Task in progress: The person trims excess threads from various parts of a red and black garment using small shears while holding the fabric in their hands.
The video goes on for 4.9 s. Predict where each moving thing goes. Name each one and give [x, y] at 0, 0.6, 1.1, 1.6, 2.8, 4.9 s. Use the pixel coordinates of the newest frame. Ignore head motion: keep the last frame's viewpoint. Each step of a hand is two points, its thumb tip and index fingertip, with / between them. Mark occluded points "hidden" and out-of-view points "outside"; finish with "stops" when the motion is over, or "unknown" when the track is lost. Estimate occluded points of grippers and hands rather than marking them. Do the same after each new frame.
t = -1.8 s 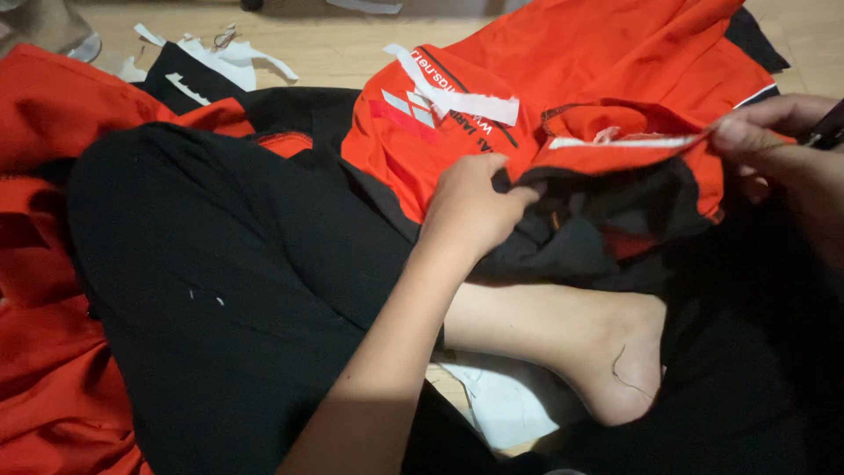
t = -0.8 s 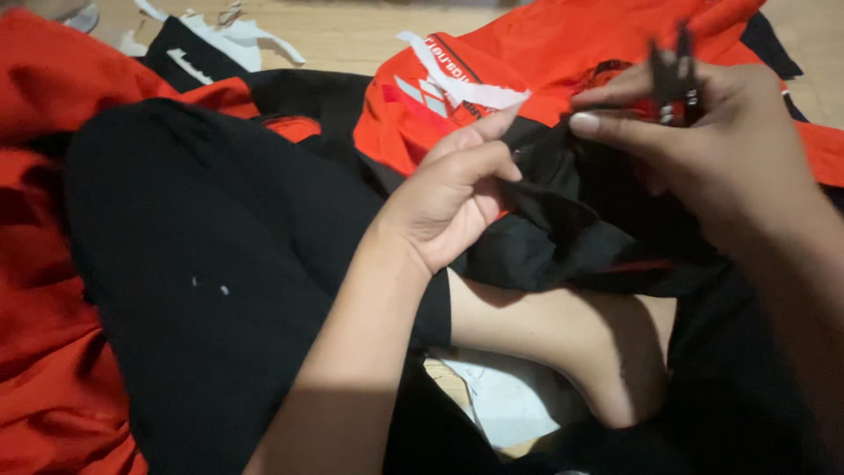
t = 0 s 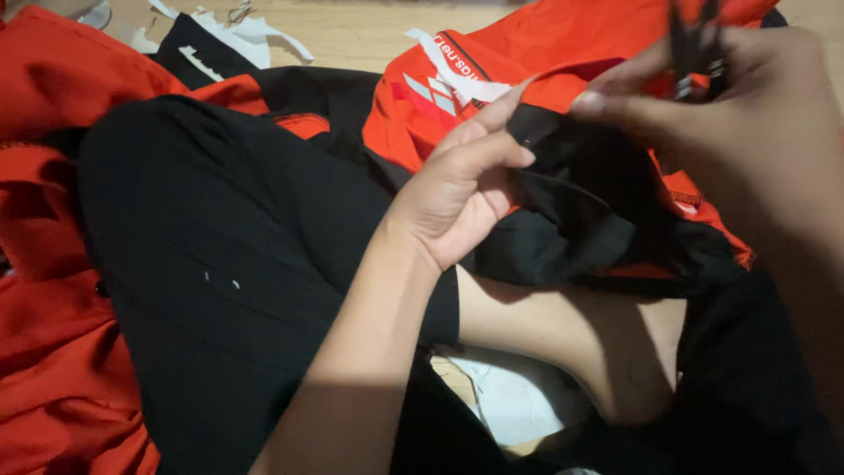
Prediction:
red and black shirt: [580, 139] [547, 103] [584, 130] [597, 144] [603, 134] [593, 151]
small black thread shears: [698, 59] [617, 104] hidden hidden hidden outside
left hand: [530, 160]/[541, 85] [558, 181]/[571, 127] [536, 113]/[560, 125] [649, 81]/[615, 106] [544, 104]/[555, 106] [414, 115]/[386, 126]
right hand: [573, 104]/[591, 95] [559, 130]/[557, 133] [683, 125]/[689, 28] [744, 6]/[756, 31] unknown

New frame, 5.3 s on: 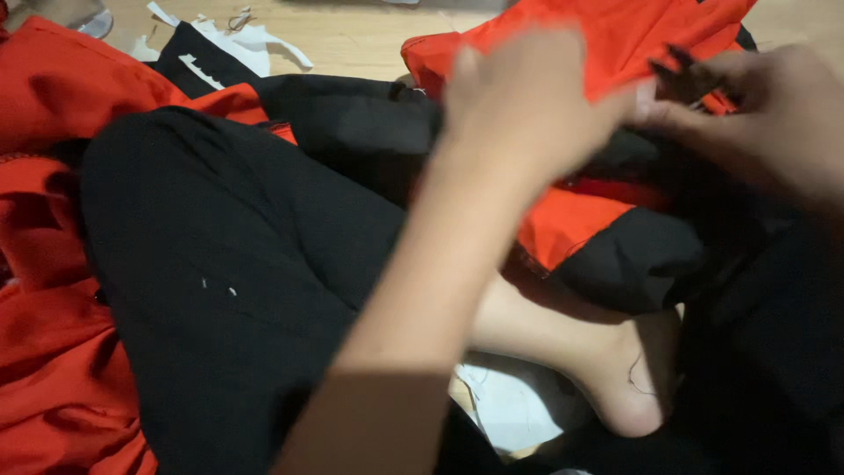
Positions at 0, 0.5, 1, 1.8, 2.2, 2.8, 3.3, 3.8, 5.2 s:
red and black shirt: [600, 158] [615, 164] [639, 169] [641, 164] [629, 163] [628, 162] [626, 162] [612, 159] [607, 170]
small black thread shears: [699, 77] [686, 108] [719, 106] [743, 104] [673, 111] [642, 113] [700, 111] [641, 97] [690, 41]
left hand: [656, 86]/[577, 76] [615, 129]/[602, 148] [634, 140]/[630, 132] [634, 111]/[632, 140] [637, 99]/[617, 122] [619, 92]/[594, 104] [600, 97]/[605, 94] [596, 89]/[579, 97] [635, 123]/[585, 126]
right hand: [636, 111]/[663, 107] [608, 135]/[613, 119] [646, 114]/[653, 126] [707, 109]/[680, 101] [696, 107]/[677, 86] [649, 105]/[635, 102] [639, 109]/[626, 105] [653, 91]/[641, 86] [712, 37]/[693, 35]

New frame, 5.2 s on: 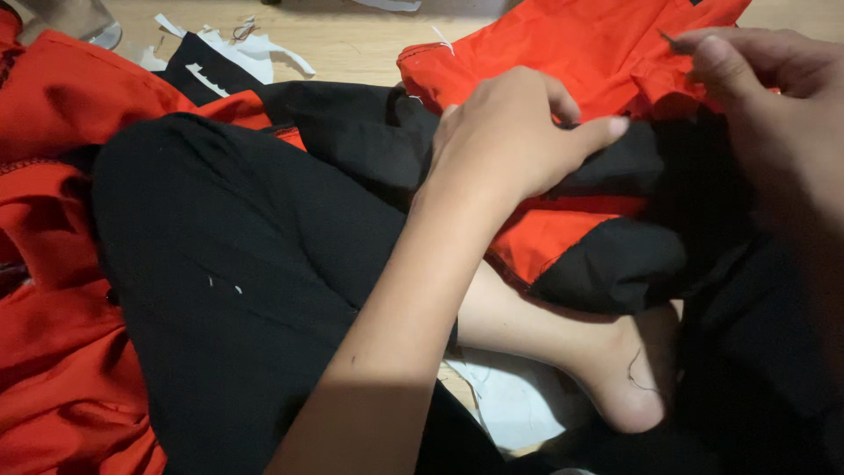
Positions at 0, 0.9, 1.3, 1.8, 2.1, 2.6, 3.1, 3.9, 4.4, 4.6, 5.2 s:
red and black shirt: [600, 169] [568, 148] [573, 149] [576, 146] [571, 146] [574, 147] [581, 144] [528, 162] [501, 172] stops
small black thread shears: [679, 44] [715, 125] [739, 134] [738, 132] [758, 128] [784, 140] [822, 114] [605, 117] [460, 76] [445, 93] [419, 88]
left hand: [625, 122]/[578, 127] [382, 106]/[370, 130] [361, 108]/[348, 111] [324, 48]/[324, 58] [324, 48]/[332, 62] [358, 85]/[354, 103] [354, 75]/[349, 96] [349, 53]/[333, 90] [382, 92]/[387, 97] [388, 102]/[394, 102] [385, 106]/[398, 102]
right hand: [700, 39]/[682, 38] [671, 126]/[659, 122] [703, 143]/[700, 149] [701, 131]/[693, 131] [703, 118]/[704, 126] [708, 121]/[719, 118] [765, 84]/[747, 128] [538, 144]/[558, 84] [421, 95]/[405, 54] [426, 111]/[416, 78] [413, 105]/[403, 83]

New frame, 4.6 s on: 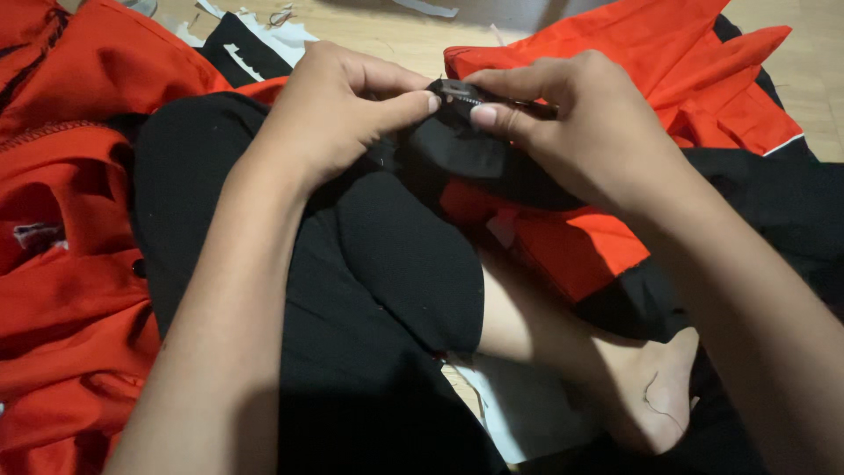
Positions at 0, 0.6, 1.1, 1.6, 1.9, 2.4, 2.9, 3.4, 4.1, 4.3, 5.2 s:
red and black shirt: [541, 185] [540, 185] [536, 186] [592, 167] [609, 166] [608, 173] [610, 186] [595, 195] [594, 209] [593, 208] [581, 187]
small black thread shears: [494, 102] [471, 94] [467, 92] [782, 56] [701, 136] [678, 148] [660, 135] [622, 152] [604, 171] [606, 168] [567, 146]
left hand: [437, 104]/[441, 104] [434, 107]/[446, 105] [436, 113]/[450, 106] [400, 71]/[374, 88] [390, 77]/[376, 74] [526, 197]/[522, 102] [559, 140]/[546, 117] [548, 140]/[548, 132] [547, 144]/[538, 147] [545, 129]/[532, 138] [532, 106]/[520, 120]
right hand: [475, 117]/[467, 84] [466, 110]/[454, 87] [470, 105]/[456, 89] [686, 58]/[694, 39] [661, 134]/[653, 136] [657, 151]/[632, 151] [607, 148]/[613, 145] [594, 163]/[614, 147] [582, 181]/[586, 154] [585, 178]/[591, 147] [569, 154]/[571, 131]

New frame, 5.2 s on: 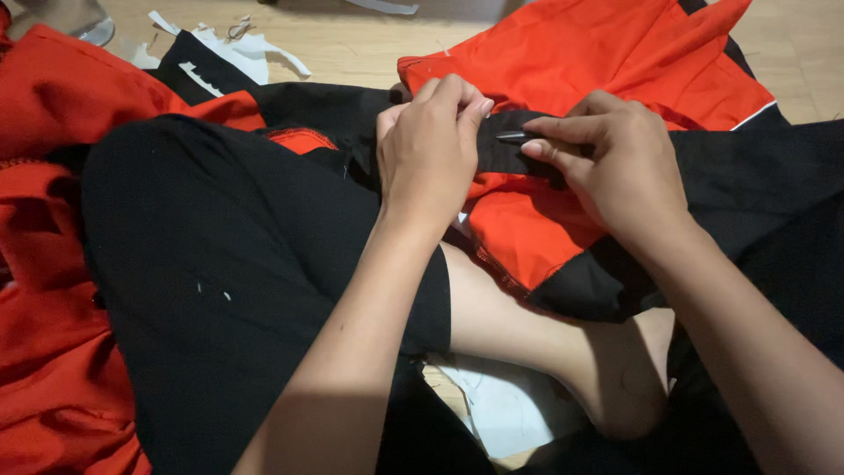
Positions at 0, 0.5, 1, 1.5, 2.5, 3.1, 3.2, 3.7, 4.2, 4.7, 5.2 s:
red and black shirt: [541, 178] [589, 170] [627, 166] [565, 161] [643, 116] [598, 141] [597, 139] [623, 121] [578, 91] [600, 132] [576, 139]
small black thread shears: [525, 137] [713, 89] [819, 94] outside outside outside [843, 101] [831, 83] [769, 91] [785, 89] [811, 126]
left hand: [484, 100]/[474, 115] [506, 129]/[495, 138] [530, 110]/[522, 110] outside [657, 180]/[630, 90] [583, 194]/[522, 73] [549, 188]/[510, 53] [640, 176]/[648, 55] [675, 167]/[673, 116] [633, 130]/[620, 82] [477, 116]/[479, 98]
right hand: [527, 146]/[528, 121] [674, 82]/[691, 67] outside [832, 110]/[810, 122] outside [743, 137]/[762, 122] [737, 122]/[766, 117] [711, 114]/[720, 56] [675, 115]/[721, 52] [677, 116]/[683, 143] [702, 139]/[687, 136]

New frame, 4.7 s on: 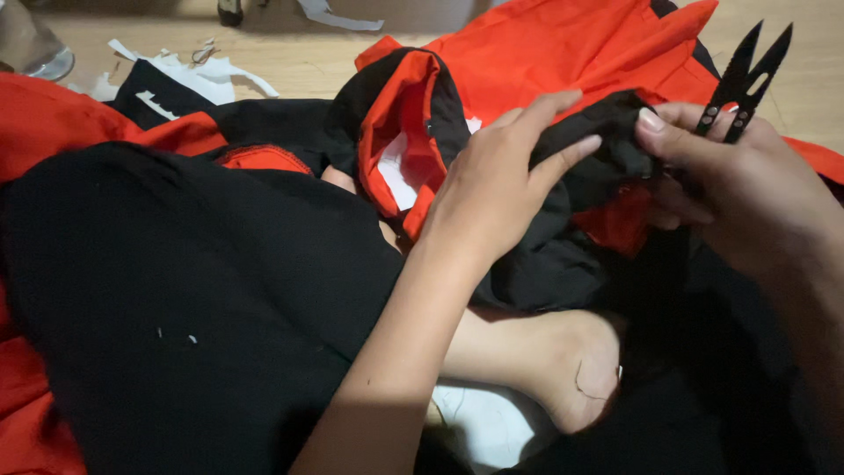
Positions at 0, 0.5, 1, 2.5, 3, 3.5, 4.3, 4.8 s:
red and black shirt: [561, 145] [541, 151] [537, 151] [494, 146] [480, 142] [580, 163] [554, 160] [535, 148]
small black thread shears: [738, 95] [770, 129] [669, 149] [793, 106] [688, 108] [672, 134] [760, 66] [672, 210]
left hand: [589, 144]/[577, 94] [440, 133]/[443, 113] [374, 128]/[366, 134] [627, 164]/[646, 150] [600, 123]/[607, 125] [572, 99]/[577, 112] [520, 87]/[505, 141] [564, 284]/[551, 187]
right hand: [636, 125]/[644, 152] [665, 145]/[651, 143] [593, 179]/[592, 167] [682, 136]/[654, 167] [707, 122]/[673, 107] [658, 149]/[662, 96] [743, 84]/[754, 75] [607, 260]/[594, 199]

